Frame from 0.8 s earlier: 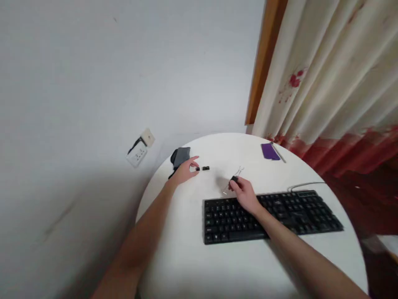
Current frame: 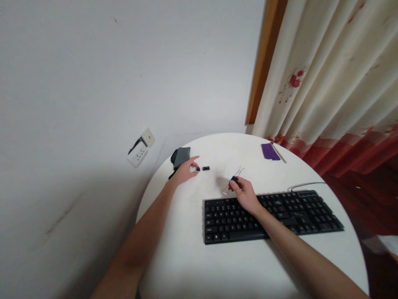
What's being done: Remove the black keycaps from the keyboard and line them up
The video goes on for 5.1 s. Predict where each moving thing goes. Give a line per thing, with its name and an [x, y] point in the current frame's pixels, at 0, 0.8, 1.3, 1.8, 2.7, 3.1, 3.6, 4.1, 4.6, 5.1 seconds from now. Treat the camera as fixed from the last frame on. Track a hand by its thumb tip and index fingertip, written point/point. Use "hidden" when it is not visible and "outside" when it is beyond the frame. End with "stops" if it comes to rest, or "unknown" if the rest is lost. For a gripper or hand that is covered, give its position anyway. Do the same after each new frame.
wire keycap puller with black handle: [234, 179] [225, 194] [230, 185] [236, 178] [240, 175] stops
black keycap: hidden hidden hidden [229, 187] [234, 187] [215, 166] [212, 167] stops
left hand: [198, 171]/[199, 157] [213, 175]/[217, 176] [223, 188]/[224, 187] [231, 192]/[231, 190] [234, 190]/[235, 186] [216, 169]/[216, 167] [212, 170]/[211, 168] stops
right hand: [230, 181]/[229, 188] [223, 197]/[227, 203] [227, 188]/[228, 195] [233, 179]/[232, 185] [237, 175]/[236, 182] [238, 175]/[234, 182] [237, 176]/[233, 184] stops

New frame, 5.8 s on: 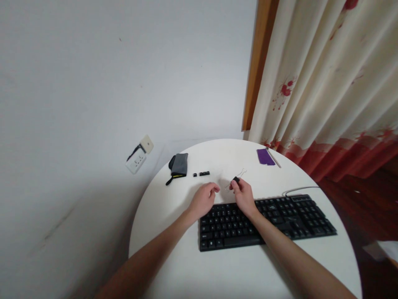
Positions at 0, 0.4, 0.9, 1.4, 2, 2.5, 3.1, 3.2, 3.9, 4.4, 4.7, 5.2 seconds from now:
wire keycap puller with black handle: [236, 179] [236, 179] [231, 185] [228, 199] [230, 189] [233, 189] [235, 188] [236, 189] [239, 184] [232, 194] [232, 180] [218, 171]
black keycap: hidden hidden hidden hidden hidden [225, 198] [224, 196] [224, 196] [224, 193] [223, 195] [221, 180] [213, 172]
left hand: [212, 191]/[219, 191] [209, 192]/[217, 193] [211, 194]/[219, 195] [210, 195]/[219, 197] [219, 197]/[224, 199] [224, 203]/[226, 193] [223, 200]/[232, 197] [223, 200]/[232, 197] [225, 196]/[227, 193] [226, 199]/[223, 196] [211, 184]/[214, 184] [190, 173]/[197, 175]
right hand: [233, 180]/[231, 188] [232, 180]/[231, 187] [228, 188]/[229, 194] [226, 202]/[228, 207] [228, 192]/[231, 201] [229, 192]/[229, 199] [231, 190]/[228, 188] [230, 190]/[229, 190] [235, 186]/[233, 188] [227, 198]/[222, 196] [223, 183]/[222, 182] [215, 174]/[216, 174]

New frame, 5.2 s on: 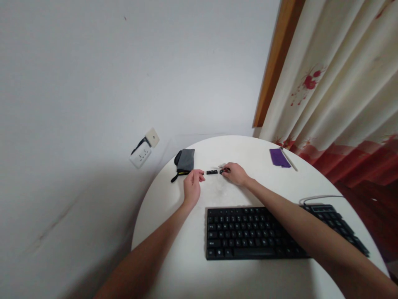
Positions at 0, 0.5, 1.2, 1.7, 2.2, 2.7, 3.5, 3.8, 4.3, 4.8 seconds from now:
wire keycap puller with black handle: [226, 169] [224, 169] [225, 169] [241, 160] [257, 191] [251, 202] [256, 191] [254, 198] [252, 196] [253, 194]
left hand: [198, 171]/[204, 174] [198, 171]/[203, 173] [197, 171]/[203, 174] [196, 171]/[202, 173] [205, 174]/[210, 179] [206, 174]/[211, 180] [227, 193]/[228, 192] [239, 210]/[241, 204] [236, 207]/[243, 204] [238, 209]/[243, 208]
right hand: [223, 173]/[224, 173] [221, 173]/[222, 173] [221, 173]/[221, 173] [237, 154]/[230, 158] [250, 191]/[251, 197] [244, 205]/[245, 211] [248, 190]/[247, 198] [247, 198]/[243, 206] [246, 196]/[243, 204] [247, 194]/[244, 205]

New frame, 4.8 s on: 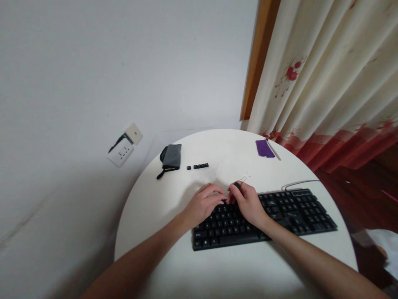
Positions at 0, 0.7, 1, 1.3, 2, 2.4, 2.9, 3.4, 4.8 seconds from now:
wire keycap puller with black handle: [237, 185] [236, 189] [231, 197] [235, 184] [219, 164] [218, 163] [219, 163] [242, 155] [239, 189]
black keycap: [224, 201] [219, 191] [220, 196] [223, 184] [212, 165] stops
left hand: [223, 200]/[228, 199] [219, 194]/[220, 187] [222, 199]/[221, 191] [213, 191]/[215, 184] [197, 178]/[204, 180] [198, 179]/[204, 182] [198, 179]/[205, 182] [200, 179]/[205, 182] [205, 184]/[210, 188]
right hand: [231, 185]/[229, 196] [233, 188]/[227, 192] [224, 199]/[216, 195] [224, 186]/[222, 184] [215, 166]/[214, 165] [214, 166]/[214, 165] [214, 167]/[214, 165] [237, 149]/[229, 151] [234, 194]/[235, 198]

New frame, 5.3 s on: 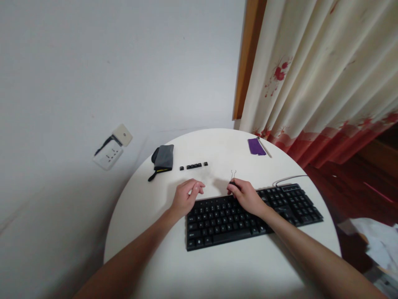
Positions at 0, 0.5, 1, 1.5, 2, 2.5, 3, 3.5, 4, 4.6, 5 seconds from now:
wire keycap puller with black handle: [232, 184] [237, 179] [229, 192] [230, 191] [230, 191] [229, 195] [226, 198] [221, 161] [216, 161] [216, 161] [219, 156]
black keycap: hidden [228, 196] [217, 199] [216, 198] [215, 197] [214, 195] [214, 199] [214, 163] [210, 163] stops
left hand: [199, 185]/[204, 189] [202, 186]/[206, 190] [218, 204]/[217, 197] [215, 200]/[221, 200] [217, 205]/[222, 203] [216, 200]/[215, 194] [216, 206]/[216, 195] [200, 187]/[206, 185] [198, 185]/[204, 186] [199, 186]/[205, 188] [198, 186]/[204, 189]
right hand: [229, 185]/[229, 193] [231, 179]/[231, 188] [225, 192]/[221, 198] [223, 191]/[220, 195] [223, 192]/[221, 198] [223, 197]/[217, 194] [219, 203]/[215, 201] [217, 166]/[217, 164] [213, 165]/[214, 165] [213, 165]/[213, 165] [214, 159]/[213, 158]

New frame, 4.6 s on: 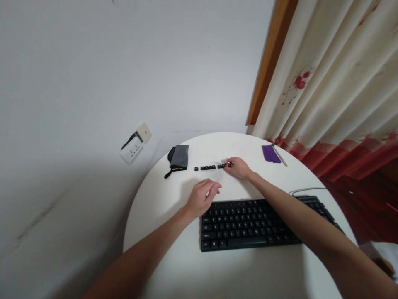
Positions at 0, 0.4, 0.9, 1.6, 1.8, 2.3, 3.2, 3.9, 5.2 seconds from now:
wire keycap puller with black handle: [230, 164] [233, 160] [263, 176] [259, 190] [259, 190] [254, 195] [254, 184] [250, 196] [249, 194]
black keycap: hidden hidden hidden hidden hidden hidden [251, 201] [236, 203] hidden
left hand: [217, 187]/[222, 190] [216, 187]/[221, 191] [217, 188]/[221, 192] [221, 192]/[224, 196] [222, 191]/[225, 196] [227, 196]/[229, 200] [228, 197]/[230, 202] [235, 208]/[235, 199] [233, 206]/[240, 203]
right hand: [226, 168]/[226, 168] [229, 162]/[228, 161] [260, 170]/[254, 172] [253, 192]/[254, 196] [252, 193]/[253, 197] [248, 197]/[249, 202] [250, 184]/[248, 195] [243, 195]/[239, 203] [243, 193]/[241, 204]

